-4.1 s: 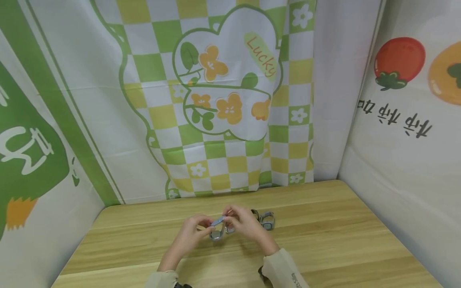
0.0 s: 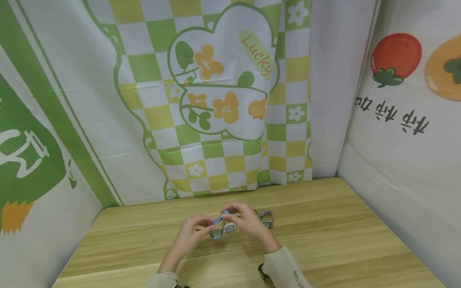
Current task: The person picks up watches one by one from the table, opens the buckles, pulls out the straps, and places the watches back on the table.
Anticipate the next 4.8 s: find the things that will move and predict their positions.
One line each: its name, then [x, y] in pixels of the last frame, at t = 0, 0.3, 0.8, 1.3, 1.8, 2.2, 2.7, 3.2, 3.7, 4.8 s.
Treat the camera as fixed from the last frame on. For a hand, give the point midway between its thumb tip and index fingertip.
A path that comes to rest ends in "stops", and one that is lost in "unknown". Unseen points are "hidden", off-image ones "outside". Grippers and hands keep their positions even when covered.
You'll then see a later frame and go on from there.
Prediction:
right hand: [216, 212] [218, 210] [219, 204] [220, 204] [220, 204] [219, 204] [221, 203] stops

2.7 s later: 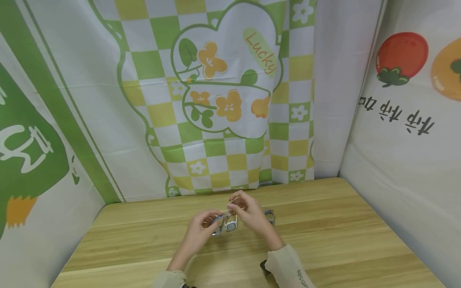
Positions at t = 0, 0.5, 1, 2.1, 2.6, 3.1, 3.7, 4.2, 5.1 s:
light blue watch: [219, 225] [219, 225] [219, 225] [219, 225] [218, 224] [218, 224] [218, 224] [218, 221] [216, 216]
left hand: [216, 216] [218, 216] [219, 215] [218, 217] [219, 216] [219, 214] [218, 213] [216, 210] [208, 205]

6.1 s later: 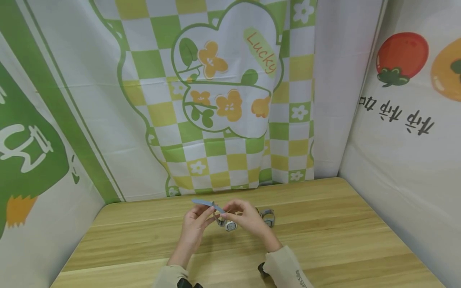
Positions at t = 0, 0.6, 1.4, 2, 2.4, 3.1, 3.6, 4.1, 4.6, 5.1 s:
light blue watch: [218, 214] [218, 215] [219, 215] [221, 218] [221, 218] [221, 217] [221, 220] [222, 222] [220, 222] [218, 225]

